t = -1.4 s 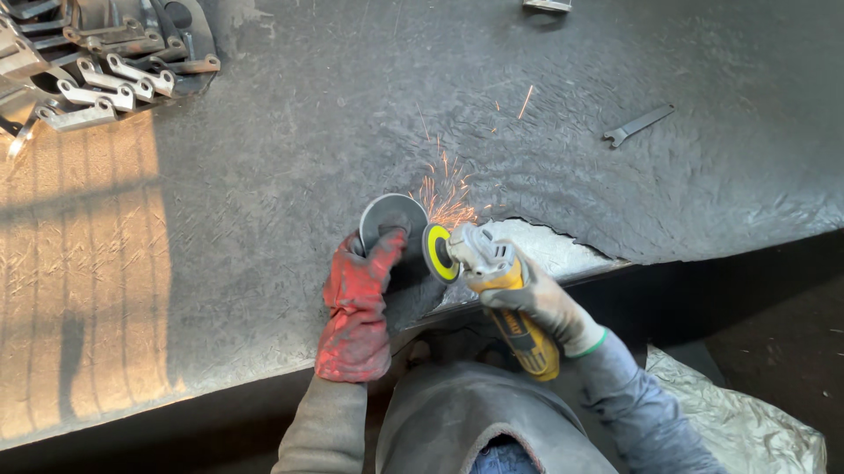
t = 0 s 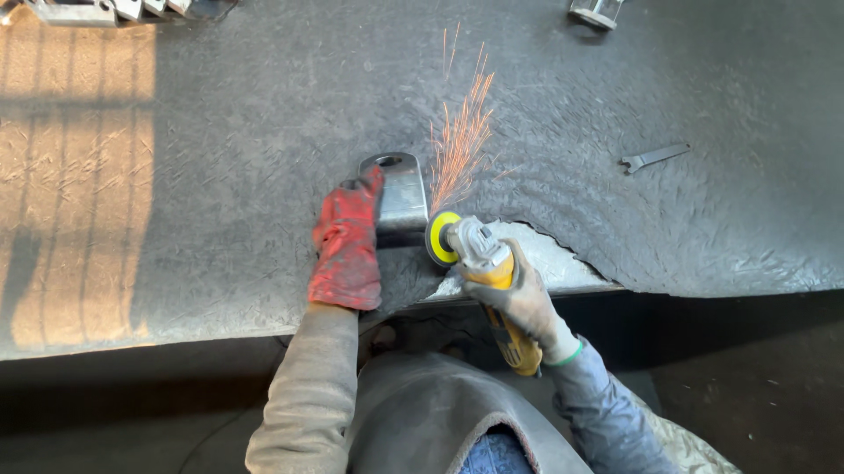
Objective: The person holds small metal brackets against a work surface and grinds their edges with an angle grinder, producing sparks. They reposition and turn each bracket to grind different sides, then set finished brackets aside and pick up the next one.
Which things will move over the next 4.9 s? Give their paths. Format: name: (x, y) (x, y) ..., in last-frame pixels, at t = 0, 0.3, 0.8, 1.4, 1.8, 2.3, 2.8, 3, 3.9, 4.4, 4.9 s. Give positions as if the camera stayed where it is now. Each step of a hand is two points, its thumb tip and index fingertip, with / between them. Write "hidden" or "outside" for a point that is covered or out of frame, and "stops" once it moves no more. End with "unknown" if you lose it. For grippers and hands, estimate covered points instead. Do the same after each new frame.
bent steel bracket with round hole: (398, 198) (388, 194) (406, 197) (409, 200) (385, 191) (395, 188) (395, 192) (401, 204) (393, 217) stops
yellow angle grinder: (492, 283) (506, 283) (527, 262) (528, 260) (530, 261) (532, 264) (532, 262) (531, 261) (534, 231) (490, 234) (488, 231)
left hand: (375, 187)/(367, 184) (363, 178)/(363, 183) (397, 187)/(382, 194) (395, 184)/(376, 190) (426, 240)/(412, 247) (393, 173)/(357, 142) (408, 232)/(370, 161) (424, 234)/(370, 176) (492, 331)/(513, 291) (501, 268)/(525, 260) (500, 276)/(520, 268)
right hand: (468, 289)/(480, 251) (484, 281)/(496, 247) (533, 240)/(511, 249) (535, 240)/(511, 248) (532, 243)/(511, 249) (533, 244)/(523, 231) (532, 245)/(519, 237) (531, 242)/(517, 236) (515, 236)/(515, 228) (464, 258)/(495, 193) (447, 239)/(486, 182)

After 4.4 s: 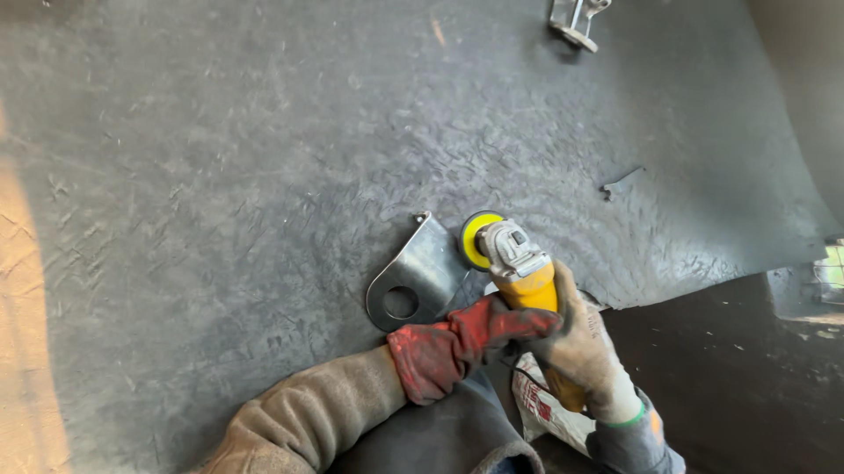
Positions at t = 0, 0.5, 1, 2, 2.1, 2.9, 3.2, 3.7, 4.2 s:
yellow angle grinder: (531, 292) (529, 290) (522, 281) (503, 254) (499, 245) (489, 237) (484, 256) (490, 271) (504, 290)
left hand: (544, 327)/(553, 307) (537, 329)/(546, 313) (538, 332)/(544, 311) (531, 322)/(533, 297) (530, 323)/(533, 296) (528, 319)/(529, 290) (528, 320)/(529, 290) (534, 328)/(534, 295) (543, 344)/(541, 309)
right hand: (522, 330)/(545, 257) (509, 316)/(538, 247) (514, 313)/(535, 234) (487, 282)/(502, 211) (482, 277)/(499, 206) (478, 263)/(488, 199) (482, 279)/(482, 205) (494, 298)/(487, 225) (490, 328)/(505, 244)

